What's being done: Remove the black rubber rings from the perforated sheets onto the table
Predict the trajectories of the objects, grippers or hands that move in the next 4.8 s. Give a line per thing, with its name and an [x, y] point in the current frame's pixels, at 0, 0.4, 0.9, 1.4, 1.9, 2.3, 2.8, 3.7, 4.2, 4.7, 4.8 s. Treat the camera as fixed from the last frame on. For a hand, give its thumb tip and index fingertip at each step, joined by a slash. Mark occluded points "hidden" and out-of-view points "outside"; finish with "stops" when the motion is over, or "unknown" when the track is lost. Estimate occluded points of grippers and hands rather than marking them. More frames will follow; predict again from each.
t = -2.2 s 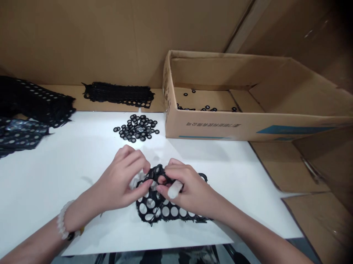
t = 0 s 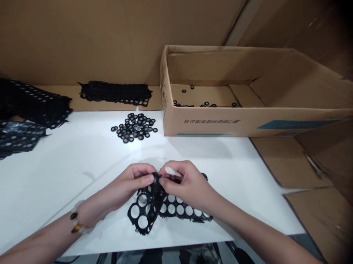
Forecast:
black perforated rubber sheet: [167, 201] [163, 196] [164, 202] [165, 203] [162, 207] [161, 208] [165, 208] [168, 214] [172, 207] [170, 204] [169, 203]
white pen-shaped tool: [173, 172] [181, 167] [172, 169] [172, 175] [167, 183] [166, 187] [172, 181] [169, 181] [179, 169] [174, 166] [172, 167]
small black rubber ring: [155, 179] [149, 169] [153, 173] [153, 181] [150, 186] [149, 190] [148, 183] hidden hidden hidden hidden
left hand: [156, 177]/[156, 181] [151, 168]/[149, 175] [152, 172]/[153, 167] [149, 183]/[157, 177] [147, 190]/[154, 185] [144, 194]/[153, 191] [147, 182]/[143, 192] [121, 135]/[120, 142] [151, 180]/[150, 184] [158, 179]/[156, 185] [158, 180]/[159, 185]
right hand: [161, 181]/[163, 185] [160, 174]/[157, 167] [156, 183]/[159, 186] [156, 186]/[155, 188] [152, 193]/[153, 196] [151, 197]/[154, 198] [154, 191]/[158, 194] [152, 190]/[157, 195] [157, 176]/[168, 183] [159, 186]/[173, 185] [159, 186]/[173, 186]

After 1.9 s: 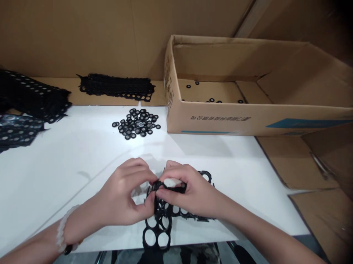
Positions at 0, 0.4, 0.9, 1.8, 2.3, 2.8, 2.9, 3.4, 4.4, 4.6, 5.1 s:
black perforated rubber sheet: [168, 208] [167, 209] [172, 208] [174, 215] [178, 208] [176, 205] [175, 204] [178, 197] [177, 202] [172, 204] [157, 195]
white pen-shaped tool: [173, 183] [172, 186] [178, 181] [175, 180] [186, 168] [180, 165] [179, 166] [180, 159] [183, 161] [178, 166] [193, 150]
left hand: [152, 189]/[160, 185] [148, 193]/[158, 190] [151, 181]/[147, 191] [123, 130]/[122, 138] [157, 179]/[155, 183] [164, 179]/[161, 185] [164, 179]/[165, 184] [159, 171]/[164, 174] [126, 132]/[125, 132] [131, 137]/[133, 126] [128, 183]/[124, 173]
right hand: [156, 193]/[158, 196] [155, 196]/[159, 198] [159, 190]/[163, 193] [158, 190]/[162, 195] [163, 175]/[174, 182] [164, 185]/[179, 185] [165, 185]/[179, 185] [168, 175]/[176, 178] [165, 173]/[170, 174] [166, 170]/[168, 182] [181, 155]/[174, 153]

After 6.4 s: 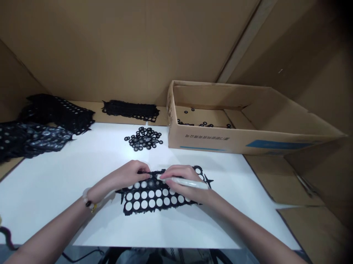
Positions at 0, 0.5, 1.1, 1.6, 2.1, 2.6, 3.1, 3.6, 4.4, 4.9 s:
white pen-shaped tool: [184, 182] [182, 184] [178, 187] [177, 188] [181, 191] [180, 194] [176, 193] [187, 182] [181, 185] [179, 183]
left hand: [152, 175]/[149, 180] [154, 173]/[149, 181] [152, 174]/[148, 180] [153, 174]/[148, 178] [149, 185]/[141, 184] [150, 181]/[144, 184] [149, 180]/[142, 183] [150, 179]/[143, 181] [153, 171]/[150, 177] [152, 171]/[150, 176]
right hand: [169, 177]/[162, 181] [165, 183]/[162, 183] [160, 181]/[160, 186] [160, 182]/[160, 187] [162, 187]/[163, 190] [160, 190]/[161, 194] [157, 189]/[157, 193] [163, 179]/[164, 181] [162, 179]/[160, 180] [162, 177]/[160, 180]

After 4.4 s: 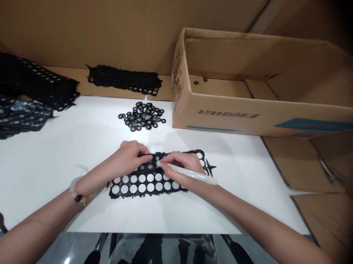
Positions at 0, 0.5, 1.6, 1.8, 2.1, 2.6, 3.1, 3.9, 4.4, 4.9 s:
black perforated rubber sheet: [157, 175] [157, 175] [156, 177] [156, 177] [154, 176] [150, 177] stops
white pen-shaped tool: [188, 173] [185, 170] [187, 178] [185, 178] [182, 181] [189, 172] [187, 172] [183, 171] [189, 179] [185, 180]
left hand: [153, 155]/[150, 161] [152, 156]/[150, 161] [152, 167]/[142, 170] [152, 166]/[142, 170] [151, 164]/[140, 168] [148, 164]/[142, 166] [152, 158]/[148, 164] [151, 158]/[149, 164] [152, 163]/[146, 165] [151, 167]/[142, 169]
right hand: [164, 165]/[161, 166] [164, 162]/[162, 166] [163, 172]/[164, 178] [163, 173]/[162, 178] [160, 173]/[159, 178] [165, 165]/[165, 169] [164, 164]/[164, 168] [161, 164]/[160, 168] [164, 173]/[165, 177] [162, 174]/[161, 178]

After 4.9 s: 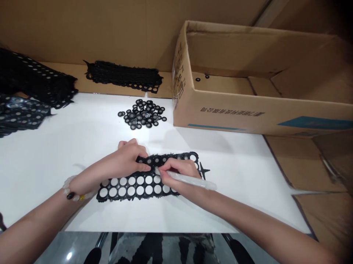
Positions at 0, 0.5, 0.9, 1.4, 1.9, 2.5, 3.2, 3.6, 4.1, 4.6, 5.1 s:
black perforated rubber sheet: [149, 177] [143, 178] [144, 178] [144, 174] [145, 174] [141, 177] [141, 175] stops
white pen-shaped tool: [186, 179] [190, 178] [190, 172] [189, 170] [184, 173] [188, 178] [186, 178] [192, 169] [192, 170] [190, 172] [187, 172]
left hand: [151, 166]/[142, 168] [144, 168]/[135, 168] [151, 160]/[148, 164] [153, 156]/[151, 160] [154, 158]/[151, 163] [149, 168]/[143, 169] unknown
right hand: [163, 173]/[162, 177] [163, 171]/[162, 175] [164, 165]/[165, 169] [165, 163]/[164, 166] [162, 163]/[160, 167] [163, 173]/[162, 176] [161, 171]/[160, 175] [166, 162]/[167, 165] [166, 163]/[167, 166] [165, 164]/[164, 167] [164, 163]/[162, 167]

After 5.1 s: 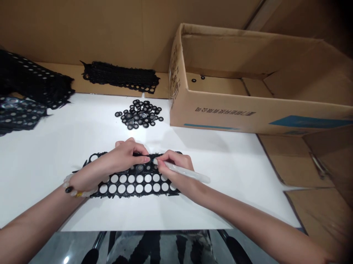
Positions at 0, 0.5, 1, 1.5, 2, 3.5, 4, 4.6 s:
black perforated rubber sheet: [135, 175] [135, 175] [134, 172] [134, 171] [129, 171] [127, 174] stops
white pen-shaped tool: [183, 171] [189, 171] [185, 175] [184, 175] [190, 171] [182, 169] [184, 172] [182, 174]
right hand: [160, 162]/[158, 166] [162, 165]/[163, 169] [161, 170]/[160, 173] [159, 168]/[160, 172] [162, 164]/[163, 167] [159, 162]/[158, 164] [161, 169]/[160, 171] [159, 169]/[159, 172]

